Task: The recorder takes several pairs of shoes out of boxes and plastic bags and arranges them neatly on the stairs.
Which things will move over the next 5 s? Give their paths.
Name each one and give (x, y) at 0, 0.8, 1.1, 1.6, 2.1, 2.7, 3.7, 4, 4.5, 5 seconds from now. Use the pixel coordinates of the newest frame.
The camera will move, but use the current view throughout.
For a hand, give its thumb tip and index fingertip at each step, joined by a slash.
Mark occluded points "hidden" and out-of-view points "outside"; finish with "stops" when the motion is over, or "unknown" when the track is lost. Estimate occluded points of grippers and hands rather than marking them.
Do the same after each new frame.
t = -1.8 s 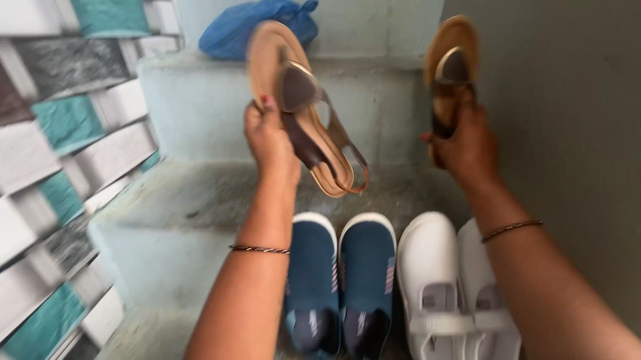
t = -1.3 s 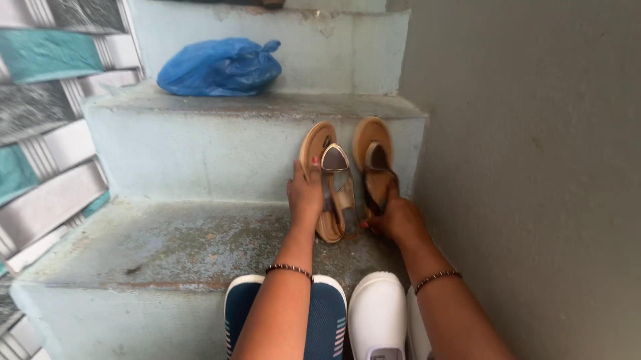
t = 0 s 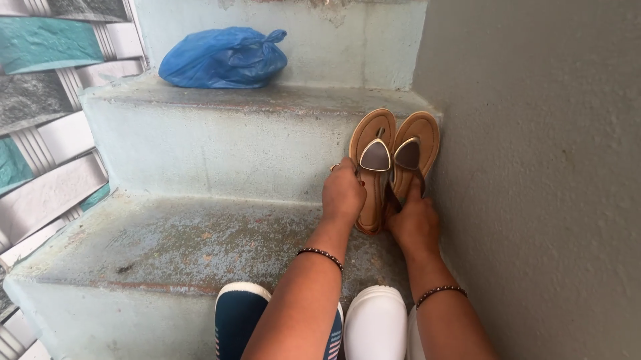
brown slingback sandal: (411, 168) (402, 164) (402, 160) (415, 166) (455, 229) stops
blue plastic bag: (223, 59) (223, 59) (206, 57) (209, 72) (253, 271) outside outside hidden outside outside
left hand: (359, 181)/(352, 171) (258, 83)/(265, 70) (254, 67)/(261, 64) (145, 34)/(103, 5) unknown
right hand: (385, 208)/(417, 173) (390, 213)/(406, 177) (392, 213)/(405, 175) (400, 204)/(409, 174) (402, 231)/(406, 169) outside outside outside outside outside

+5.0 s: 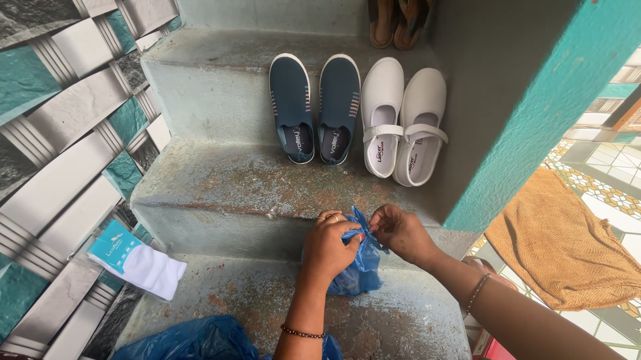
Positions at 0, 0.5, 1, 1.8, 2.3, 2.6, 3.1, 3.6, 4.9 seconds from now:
blue plastic bag: (359, 266) (371, 265) (377, 270) (375, 268) (370, 267) (369, 267) (374, 266) (376, 263) (381, 269)
left hand: (360, 235)/(357, 226) (367, 234)/(368, 230) (373, 237)/(373, 239) (369, 234)/(369, 235) (361, 232)/(362, 232) (363, 234)/(363, 234) (371, 236)/(370, 235) (373, 225)/(367, 228) (373, 234)/(371, 236)
right hand: (377, 237)/(373, 225) (382, 235)/(377, 229) (386, 240)/(388, 240) (382, 232)/(381, 237) (376, 237)/(373, 234) (373, 236)/(374, 232) (379, 231)/(382, 229) (384, 224)/(380, 222) (386, 228)/(386, 228)

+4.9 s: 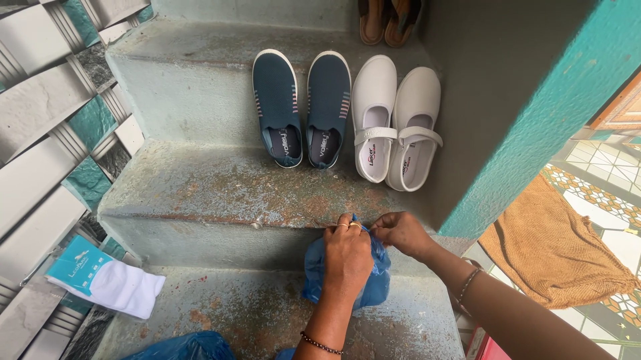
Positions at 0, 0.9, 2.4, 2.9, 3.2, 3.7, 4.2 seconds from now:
blue plastic bag: (373, 275) (369, 275) (374, 273) (374, 272) (397, 290) (387, 283) (391, 283)
left hand: (364, 239)/(362, 241) (360, 237)/(358, 239) (367, 235)/(366, 235) (375, 230)/(365, 237) (364, 246)/(363, 247) (374, 240)/(373, 239) (378, 244)/(379, 240)
right hand: (376, 232)/(375, 231) (371, 234)/(370, 227) (380, 225)/(379, 219) (390, 215)/(385, 219) (379, 234)/(373, 234) (391, 244)/(391, 239) (403, 246)/(404, 239)

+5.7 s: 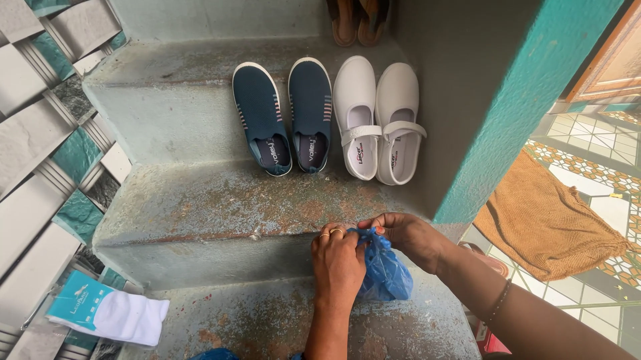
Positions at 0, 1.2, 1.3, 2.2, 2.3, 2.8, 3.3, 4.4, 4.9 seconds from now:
blue plastic bag: (383, 270) (372, 282) (382, 284) (380, 302) (381, 307) (368, 303) (373, 296) (383, 301) (369, 300)
navy thong sandal: hidden hidden hidden (351, 280) (348, 281) (344, 275) (359, 265) (366, 266) (364, 243)
left hand: (361, 243)/(353, 236) (330, 234)/(321, 234) (347, 249)/(335, 232) (323, 293)/(313, 278) (329, 296)/(315, 285) (333, 250)/(332, 246) (356, 256)/(345, 222) (366, 247)/(351, 216) (361, 252)/(351, 229)
right hand: (376, 229)/(371, 233) (404, 229)/(397, 227) (401, 232)/(395, 228) (379, 289)/(373, 268) (384, 290)/(379, 269) (367, 266)/(352, 258) (363, 249)/(364, 234) (372, 251)/(362, 231) (381, 220)/(378, 202)

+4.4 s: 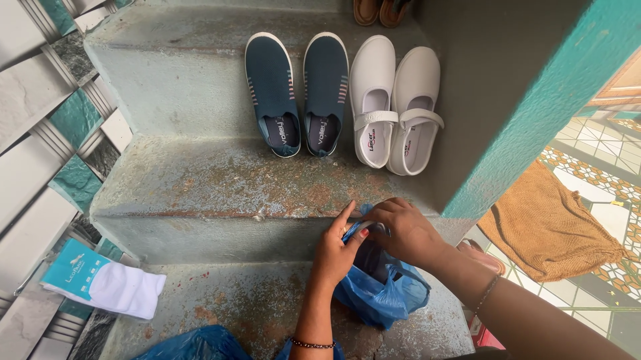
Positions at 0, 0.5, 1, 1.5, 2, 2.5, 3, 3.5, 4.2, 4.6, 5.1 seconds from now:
blue plastic bag: (383, 288) (368, 286) (357, 294) (346, 286) (351, 292) (351, 299) (350, 289) (350, 298) (236, 303) stops
navy thong sandal: (371, 252) (370, 228) (388, 207) (349, 193) (330, 189) stops
navy thong sandal: hidden hidden hidden (319, 271) (319, 271) (320, 290) (312, 248) (336, 271) (301, 204) (236, 240) (242, 230)
left hand: (368, 233)/(355, 201) (364, 238)/(353, 214) (339, 228)/(342, 227) (295, 224)/(301, 221) (321, 278)/(322, 268) (335, 294)/(318, 288) (351, 249)/(334, 195) (347, 294)/(349, 241) (271, 205)/(281, 205) (263, 232)/(309, 197) (271, 237)/(307, 207)
right hand: (375, 237)/(366, 216) (386, 207)/(385, 188) (436, 172)/(446, 162) (394, 209)/(406, 186) (361, 269)/(346, 256) (396, 273)/(380, 270) (355, 252)/(340, 231) (366, 243)/(376, 225) (400, 191)/(387, 187) (360, 218)/(360, 225) (317, 320)/(310, 246)

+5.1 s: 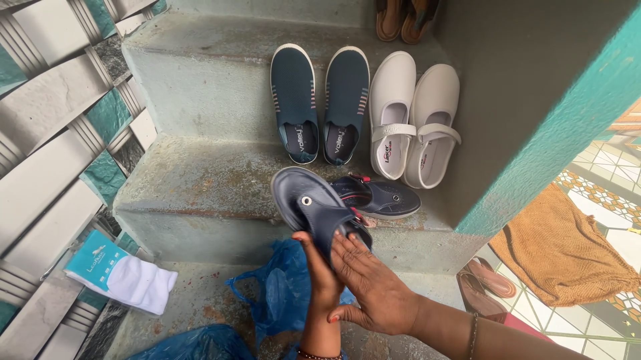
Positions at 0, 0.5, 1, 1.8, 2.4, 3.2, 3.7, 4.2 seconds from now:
navy thong sandal: (320, 218) (269, 219) (338, 217) (373, 221) (330, 230) (298, 268) (296, 235) (320, 202)
left hand: (289, 241)/(324, 214) (259, 245)/(300, 211) (310, 251)/(338, 213) (308, 243)/(340, 212) (299, 223)/(314, 204) (352, 227)/(333, 239) (228, 224)/(240, 245) (369, 222)/(349, 184)
right hand: (332, 323)/(329, 250) (319, 326)/(318, 247) (326, 297)/(328, 236) (328, 294)/(334, 236) (356, 258)/(355, 234) (372, 272)/(369, 246) (371, 264)/(373, 240) (369, 242)/(375, 221)

